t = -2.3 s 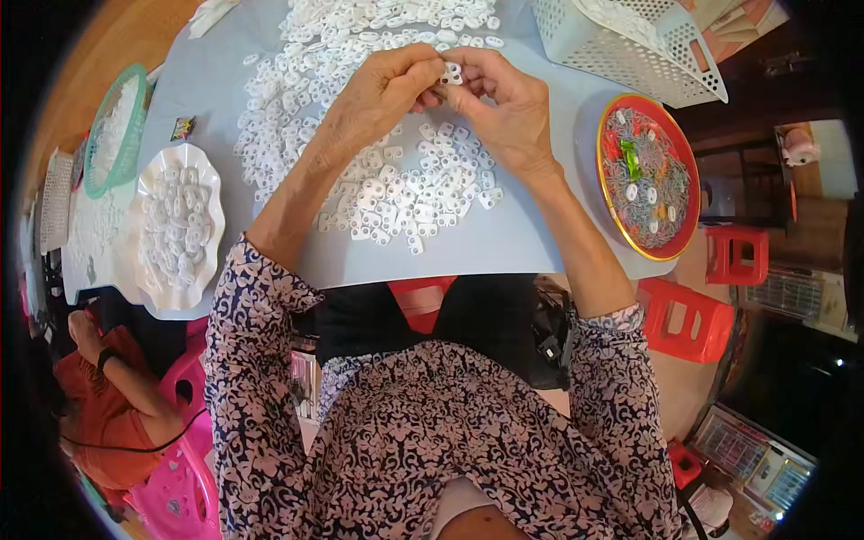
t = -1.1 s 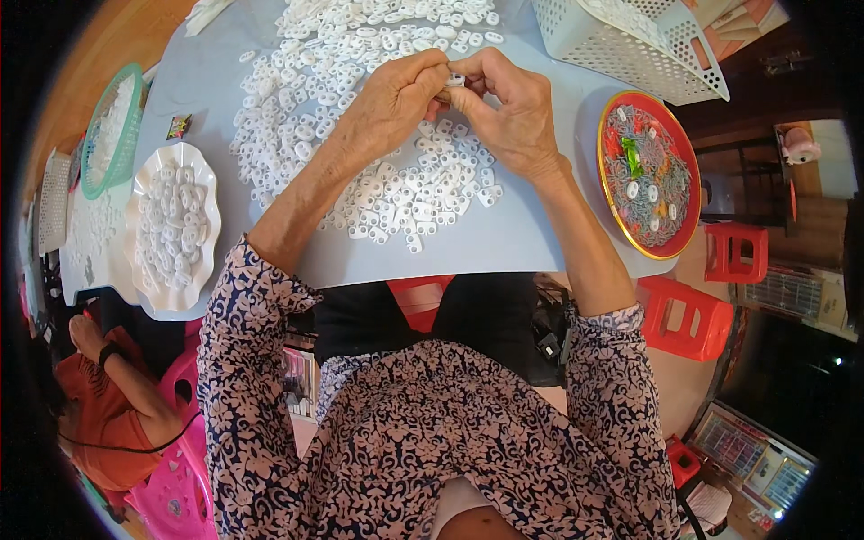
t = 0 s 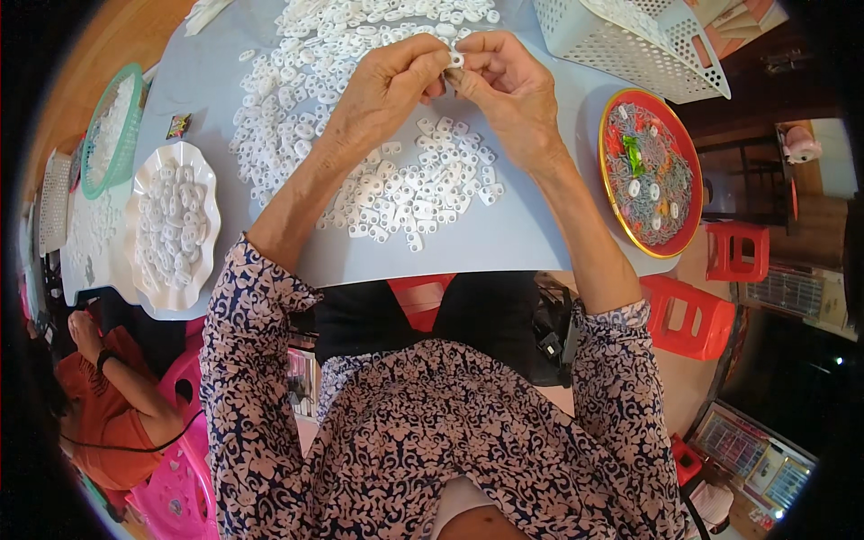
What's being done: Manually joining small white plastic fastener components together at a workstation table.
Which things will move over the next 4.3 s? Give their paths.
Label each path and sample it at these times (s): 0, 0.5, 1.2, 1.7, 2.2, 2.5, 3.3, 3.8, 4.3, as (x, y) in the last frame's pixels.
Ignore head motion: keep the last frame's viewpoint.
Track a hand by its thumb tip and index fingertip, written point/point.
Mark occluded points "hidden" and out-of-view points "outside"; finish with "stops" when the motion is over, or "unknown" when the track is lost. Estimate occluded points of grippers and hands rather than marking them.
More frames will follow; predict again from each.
left hand: (443, 59)/(449, 77) (425, 48)/(440, 65) (427, 51)/(442, 70) (426, 49)/(440, 74) (429, 78)/(426, 82) (448, 72)/(447, 74) (442, 63)/(451, 73) (437, 66)/(447, 81) (442, 70)/(450, 84)
right hand: (454, 74)/(457, 51) (451, 76)/(458, 50) (456, 77)/(459, 50) (457, 75)/(458, 50) (474, 56)/(467, 41) (467, 60)/(459, 52) (478, 95)/(479, 99) (463, 63)/(460, 61) (469, 60)/(468, 46)

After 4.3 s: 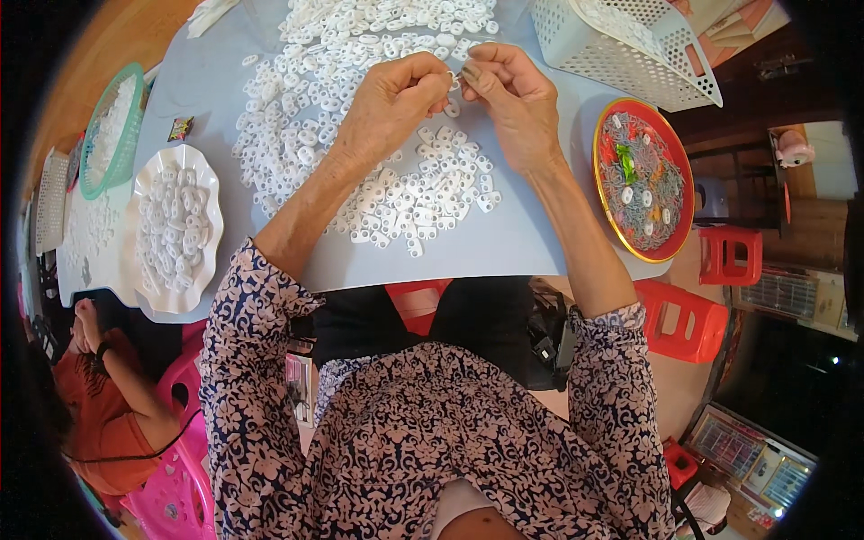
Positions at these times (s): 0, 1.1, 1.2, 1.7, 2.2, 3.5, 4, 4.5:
white two-hole fastener plate: (451, 77) (456, 75) (455, 79) (452, 75) (455, 74) (480, 61) (473, 68) (517, 57)
left hand: (444, 80)/(451, 93) (454, 86)/(454, 99) (454, 87)/(454, 98) (451, 84)/(453, 97) (451, 83)/(454, 97) (448, 116)/(455, 104) (437, 101)/(434, 99) (452, 66)/(455, 60)
right hand: (470, 70)/(469, 56) (465, 69)/(460, 86) (468, 66)/(463, 83) (468, 69)/(463, 82) (469, 67)/(467, 90) (482, 63)/(475, 60) (477, 67)/(470, 65) (527, 51)/(519, 46)

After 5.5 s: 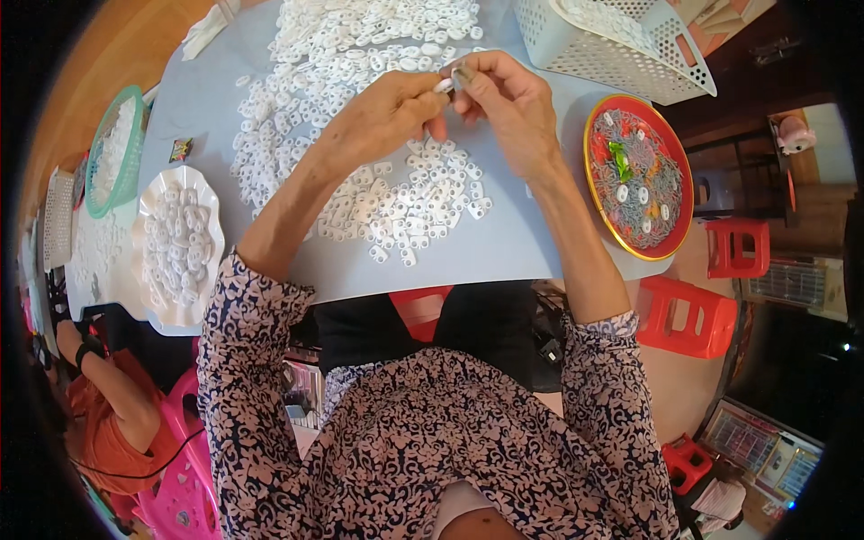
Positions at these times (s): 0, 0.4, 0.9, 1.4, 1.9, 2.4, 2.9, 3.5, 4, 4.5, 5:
white two-hole fastener plate: (458, 80) (451, 77) (443, 90) (435, 98) (433, 98) (435, 94) (435, 96) (437, 97) (441, 93) stops
left hand: (442, 98)/(444, 120) (432, 99)/(436, 107) (412, 78)/(426, 101) (410, 76)/(427, 101) (419, 89)/(422, 112) (422, 85)/(431, 111) (415, 85)/(423, 112) (421, 87)/(428, 110) (423, 87)/(425, 113) (425, 88)/(432, 118) (420, 89)/(423, 116)
right hand: (465, 73)/(453, 73) (456, 80)/(448, 78) (454, 83)/(445, 74) (445, 96)/(444, 76) (446, 99)/(442, 76) (447, 95)/(444, 72) (427, 108)/(433, 76) (426, 111)/(435, 82) (432, 106)/(439, 82) (433, 109)/(438, 84) (436, 101)/(432, 86)

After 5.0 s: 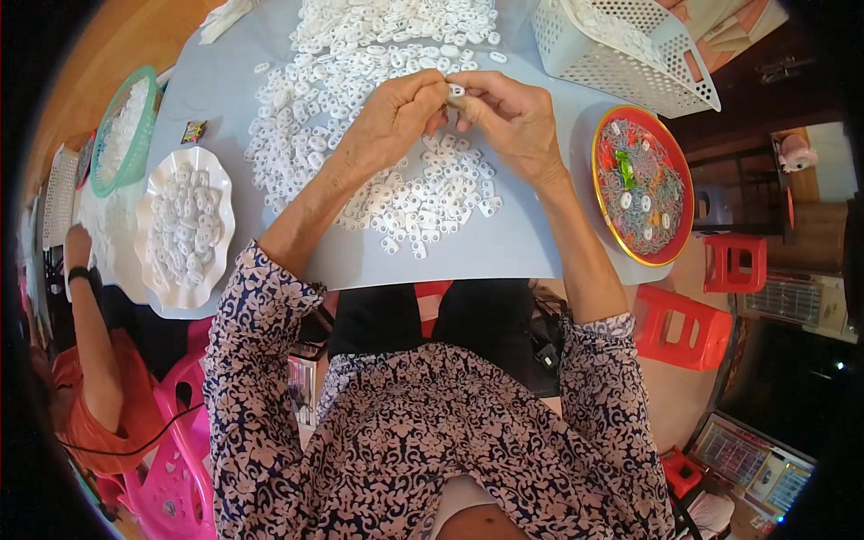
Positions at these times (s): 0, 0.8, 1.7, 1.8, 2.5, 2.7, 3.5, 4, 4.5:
white two-hole fastener plate: hidden hidden hidden hidden (449, 85) (453, 102) (453, 104) (459, 107) (454, 95)
left hand: (439, 90)/(440, 116) (422, 74)/(430, 87) (394, 58)/(398, 61) (395, 54)/(399, 56) (441, 91)/(441, 90) (444, 102)/(448, 104) (447, 108)/(448, 118) (449, 111)/(453, 118) (452, 101)/(456, 107)
right hand: (454, 102)/(451, 88) (610, 17)/(614, 16) (490, 92)/(494, 88) (484, 93)/(487, 88) (482, 100)/(482, 85) (483, 95)/(479, 81) (465, 101)/(461, 97) stops

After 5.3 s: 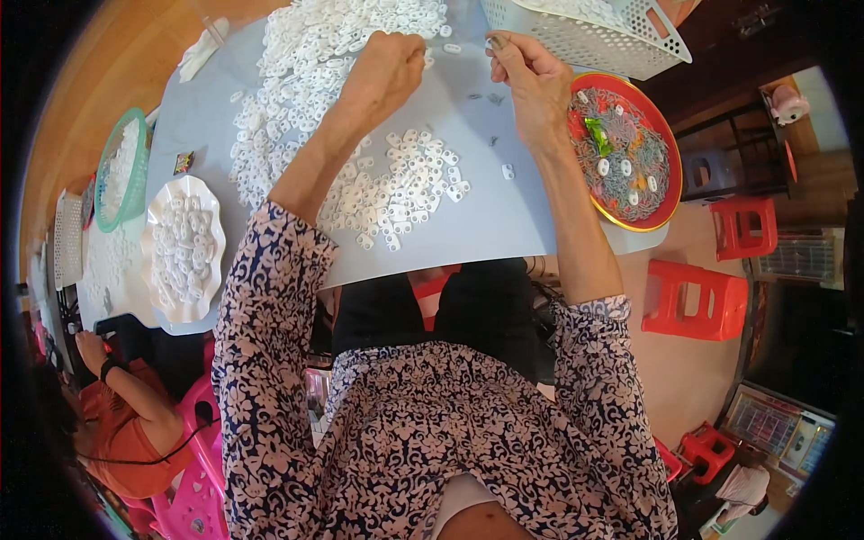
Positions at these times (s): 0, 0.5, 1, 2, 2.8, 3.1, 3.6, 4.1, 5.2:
white two-hole fastener plate: (490, 47) (474, 60) (455, 70) (437, 79) (437, 77) (434, 83) (429, 81) (429, 78) (434, 86)
white oval fastener shell: hidden (427, 77) (421, 86) (414, 92) stops
left hand: (421, 57)/(420, 60) (423, 84)/(423, 78) (419, 93)/(414, 86) (402, 91)/(412, 91) (405, 98)/(407, 89) (404, 96)/(409, 87) (403, 92)/(406, 82) (396, 86)/(403, 83) (392, 93)/(398, 88)
right hand: (495, 46)/(487, 41) (478, 54)/(469, 52) (464, 65)/(452, 64) (443, 82)/(435, 78) (446, 76)/(433, 73) (444, 80)/(433, 81) (441, 76)/(430, 80) (441, 80)/(427, 74) (445, 82)/(430, 78)

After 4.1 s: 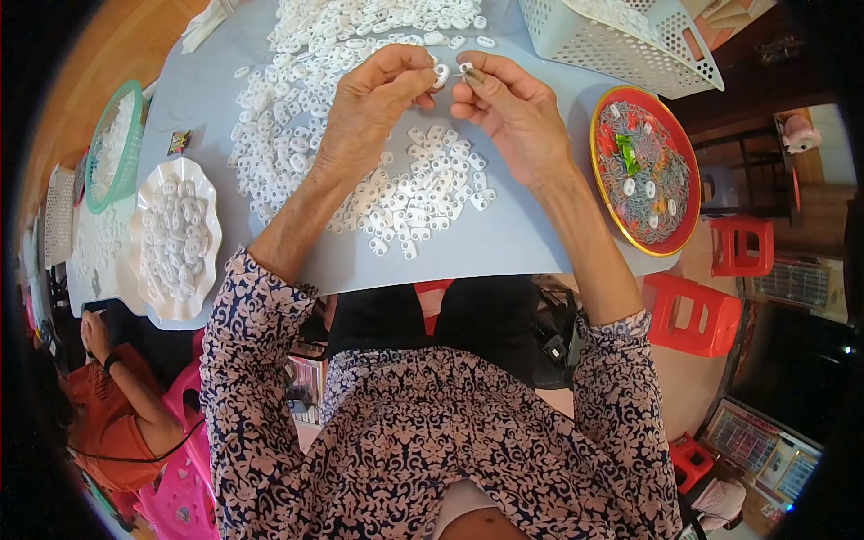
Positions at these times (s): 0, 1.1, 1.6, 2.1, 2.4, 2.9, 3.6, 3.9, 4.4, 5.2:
white two-hole fastener plate: (464, 69) (467, 77) (464, 71) (460, 83) (453, 87) (449, 91) (446, 88) (453, 82) (442, 86) (445, 89)
white oval fastener shell: (440, 76) (441, 82) (449, 103) (442, 96) (430, 72) (431, 71) (442, 78) (447, 70) (441, 76) (445, 80)
left hand: (427, 74)/(435, 71) (423, 80)/(429, 76) (439, 101)/(450, 95) (432, 91)/(445, 84) (417, 74)/(428, 65) (418, 71)/(426, 68) (431, 80)/(439, 74) (422, 66)/(435, 83) (420, 73)/(428, 106) (426, 77)/(425, 105)
right hand: (479, 72)/(463, 64) (481, 75)/(463, 68) (475, 78)/(461, 61) (470, 80)/(457, 74) (466, 83)/(458, 75) (459, 87)/(453, 78) (457, 87)/(451, 76) (466, 79)/(459, 69) (441, 100)/(442, 67) (436, 106)/(445, 75)

